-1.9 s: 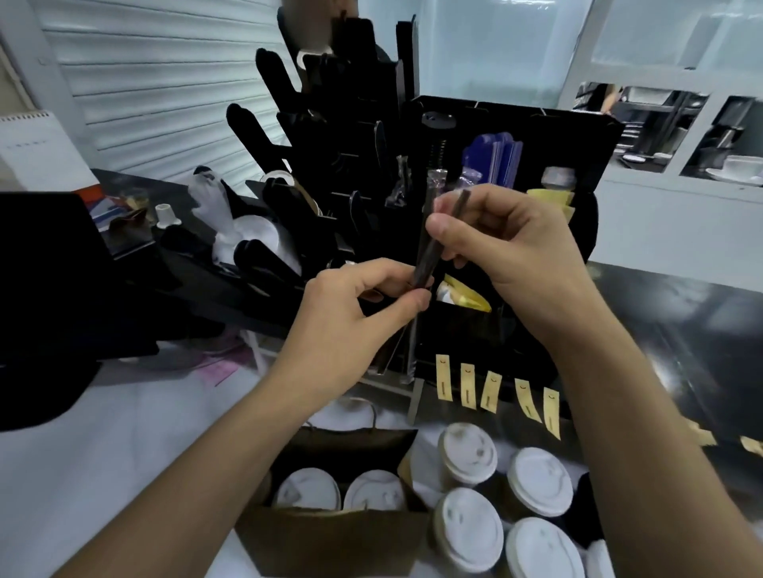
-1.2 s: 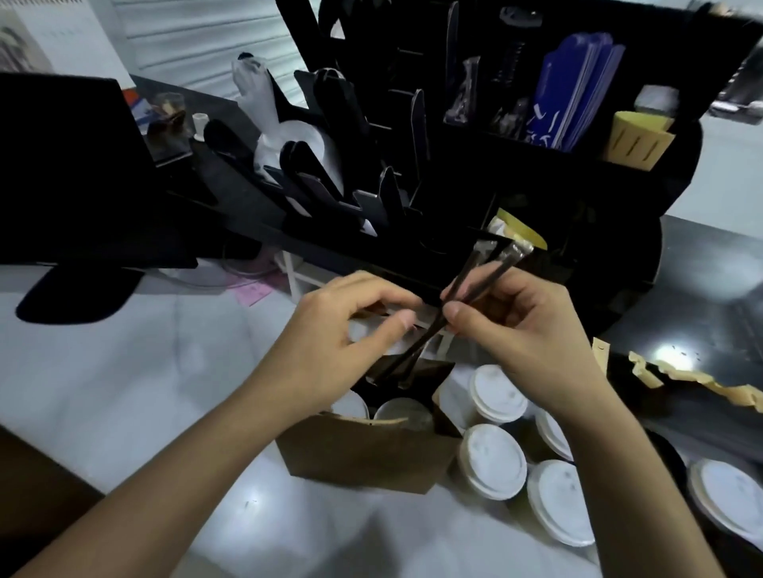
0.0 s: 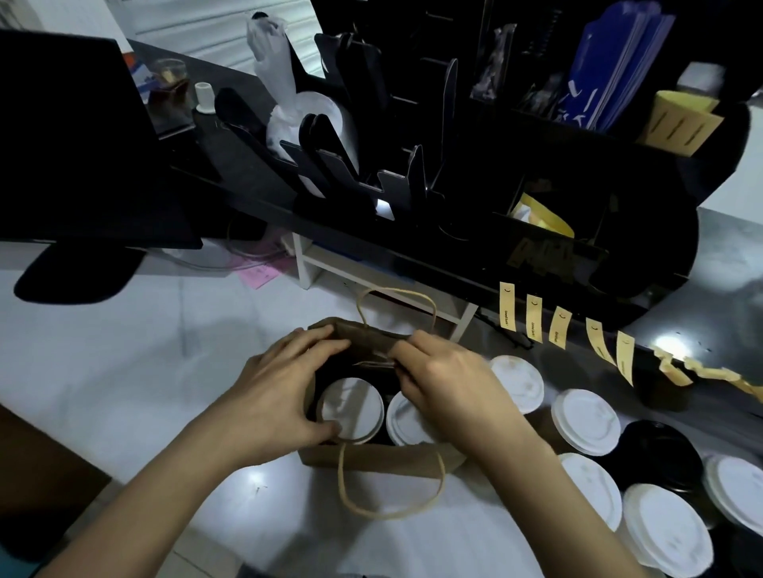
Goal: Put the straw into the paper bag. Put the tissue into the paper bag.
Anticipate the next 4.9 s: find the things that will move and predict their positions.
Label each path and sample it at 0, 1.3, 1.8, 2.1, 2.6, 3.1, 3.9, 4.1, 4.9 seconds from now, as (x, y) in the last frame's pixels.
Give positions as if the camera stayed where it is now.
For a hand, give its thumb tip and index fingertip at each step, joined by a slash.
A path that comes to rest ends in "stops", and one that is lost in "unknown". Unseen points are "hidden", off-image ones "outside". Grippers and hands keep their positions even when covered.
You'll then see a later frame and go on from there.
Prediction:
left hand: (342, 426)/(352, 333) (346, 436)/(347, 318) (348, 427)/(351, 317) (351, 443)/(355, 317) (314, 473)/(339, 342) (334, 450)/(361, 364) (470, 508)/(506, 460) outside/(630, 548) outside
right hand: (400, 367)/(394, 358) (464, 367)/(459, 355) (468, 353)/(460, 343) (484, 343)/(475, 334) (449, 399)/(445, 384) (472, 456)/(471, 438) (583, 547)/(577, 521) outside outside

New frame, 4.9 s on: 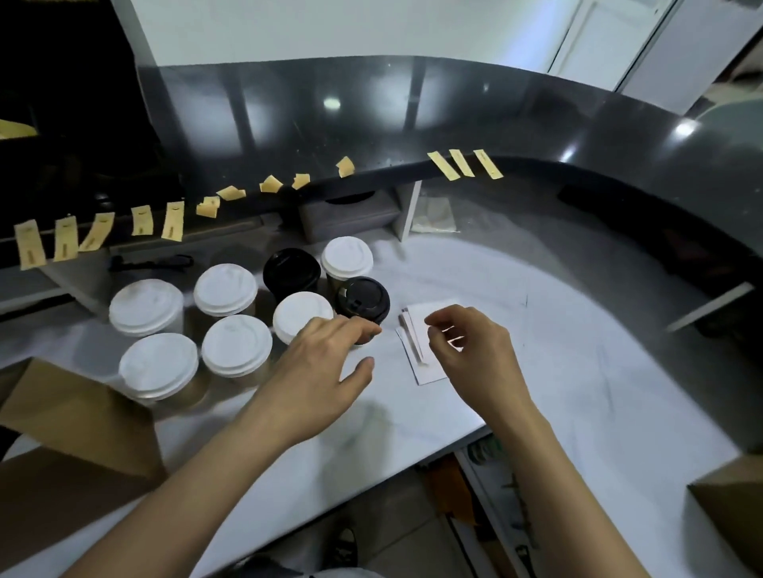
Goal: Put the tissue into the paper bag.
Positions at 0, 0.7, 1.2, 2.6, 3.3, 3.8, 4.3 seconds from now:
white tissue: (432, 331) (432, 331) (437, 322) (418, 319) (346, 336) (252, 334) (145, 350)
left hand: (370, 357)/(380, 329) (384, 352)/(392, 333) (383, 350)/(392, 333) (396, 339)/(403, 332) (324, 327)/(339, 334) (186, 337)/(227, 328) outside
right hand: (437, 331)/(429, 326) (435, 351)/(432, 351) (441, 338)/(434, 337) (425, 327)/(427, 306) (360, 364)/(355, 331) (269, 342)/(266, 344) (165, 340)/(158, 360)

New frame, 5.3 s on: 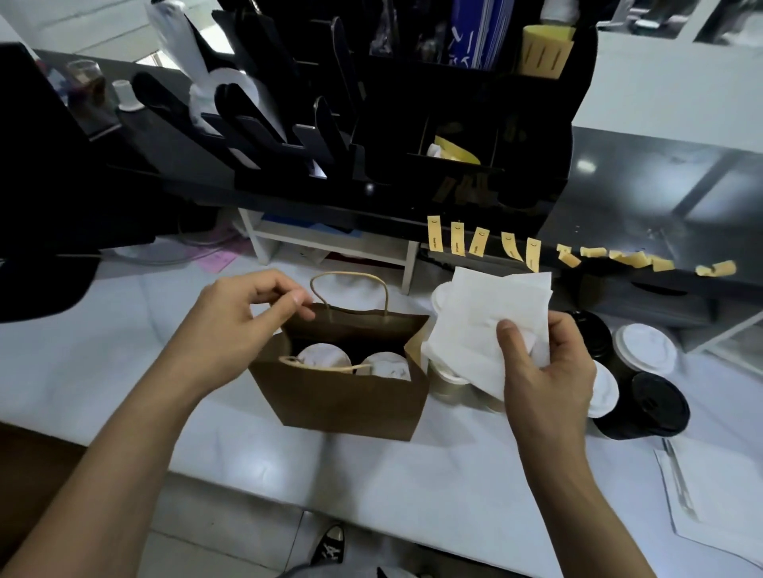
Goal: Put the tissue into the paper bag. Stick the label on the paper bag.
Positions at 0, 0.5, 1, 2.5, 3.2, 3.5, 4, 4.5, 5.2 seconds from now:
brown paper bag: (346, 375) (346, 375) (346, 375) (338, 378) (347, 384) (349, 384) (346, 380) (346, 380) (332, 365)
white tissue: (491, 327) (438, 317) (314, 342) (347, 355) hidden hidden hidden hidden hidden
left hand: (302, 298)/(310, 305) (317, 381)/(323, 310) (310, 392)/(318, 294) (289, 369)/(287, 338) (287, 351)/(286, 318) (292, 346)/(302, 340) (292, 341)/(297, 338) (289, 344)/(291, 343) (274, 341)/(275, 338)
right hand: (508, 317)/(518, 322) (443, 317)/(454, 319) (350, 359)/(339, 353) (407, 345)/(395, 360) (411, 373)/(411, 361) (415, 368)/(407, 345) (417, 359)/(408, 353) (428, 275)/(420, 291) (424, 234)/(415, 233)

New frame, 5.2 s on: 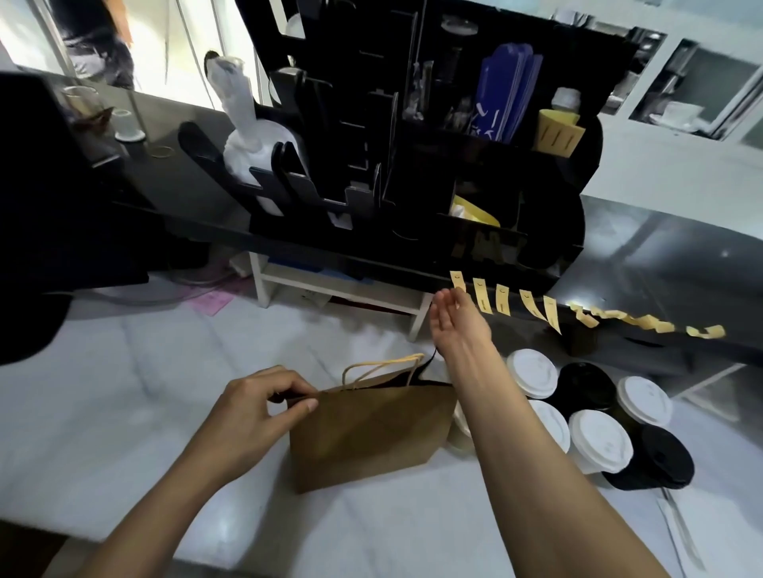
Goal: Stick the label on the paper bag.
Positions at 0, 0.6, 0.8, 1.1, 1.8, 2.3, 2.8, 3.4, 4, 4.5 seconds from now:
yellow label sticker: (459, 286) (456, 256) (454, 275) (450, 314) (368, 422) (325, 409) stops
left hand: (311, 406)/(316, 403) (311, 400)/(318, 397) (312, 399)/(319, 396) (317, 401)/(324, 399) (316, 403)/(325, 396) (318, 408)/(310, 400) (317, 410)/(326, 388) (316, 406)/(331, 392) (318, 408)/(330, 396) (323, 399)/(321, 400)
right hand: (452, 290)/(442, 289) (447, 267)/(442, 267) (452, 289)/(442, 288) (450, 337)/(440, 337) (372, 443)/(361, 438) (326, 423)/(312, 416) (329, 409)/(313, 408) (326, 404)/(317, 416) (325, 406)/(322, 433) (333, 413)/(337, 443)

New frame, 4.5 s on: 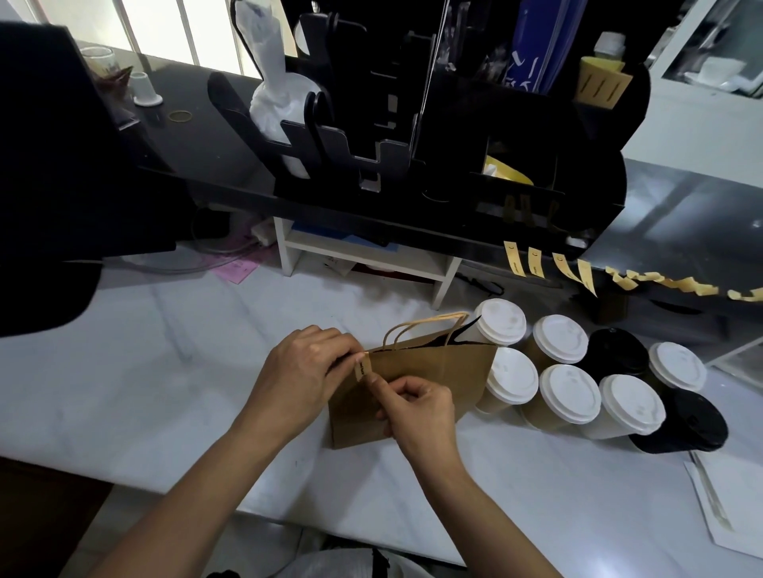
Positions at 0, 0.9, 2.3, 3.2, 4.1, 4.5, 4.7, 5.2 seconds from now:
yellow label sticker: (362, 367) (349, 356) stops
yellow label sticker: (514, 259) (514, 259) (514, 259) (515, 259) (481, 314) (459, 332) (458, 334) (456, 349)
left hand: (359, 357)/(357, 359) (342, 346)/(350, 336) (444, 346)/(435, 279) (440, 349)/(440, 293) (440, 341)/(440, 300) (441, 341)/(441, 307) (442, 341)/(442, 308) (442, 342)/(453, 329)
right hand: (368, 372)/(373, 400) (464, 357)/(475, 326) (503, 289)/(498, 300) (503, 262)/(498, 264) (482, 325)/(487, 322) (464, 339)/(465, 345) (463, 341)/(464, 346) (458, 344)/(458, 349)

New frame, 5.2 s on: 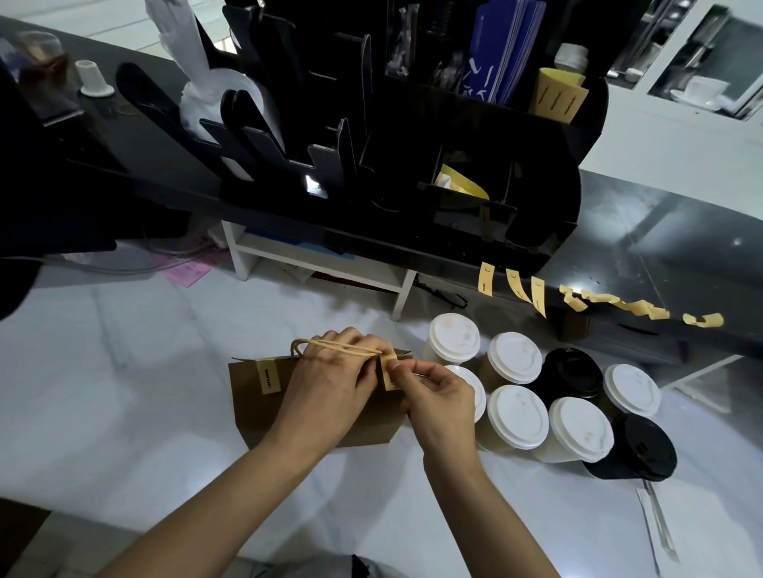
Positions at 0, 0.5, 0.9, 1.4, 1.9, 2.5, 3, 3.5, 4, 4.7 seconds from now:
brown paper bag: (320, 400) (318, 402) (319, 402) (320, 400) (321, 402) (319, 405) (315, 402) (306, 384) (355, 394) (512, 500)
yellow label sticker: (268, 377) (268, 377) (268, 377) (268, 377) (268, 377) (262, 374) (260, 363) (252, 310) (308, 307) (512, 397)
yellow label sticker: (389, 371) (390, 375) (389, 370) (389, 370) (385, 371) (381, 377) (377, 372) (370, 328) (440, 346) (670, 499)
left hand: (374, 361)/(388, 349) (378, 357)/(385, 351) (387, 357)/(388, 355) (383, 356)/(383, 361) (357, 369)/(361, 333) (246, 384)/(224, 360) (253, 401)/(239, 375) (243, 383)/(224, 337) (294, 391)/(276, 332) (450, 469)/(448, 397)
right hand: (392, 364)/(393, 370) (389, 362)/(407, 369) (388, 374)/(411, 374) (383, 375)/(385, 373) (383, 378)/(390, 380) (372, 397)/(400, 378) (363, 410)/(391, 387) (366, 401)/(403, 368) (423, 427)/(467, 396) outside/(675, 569)

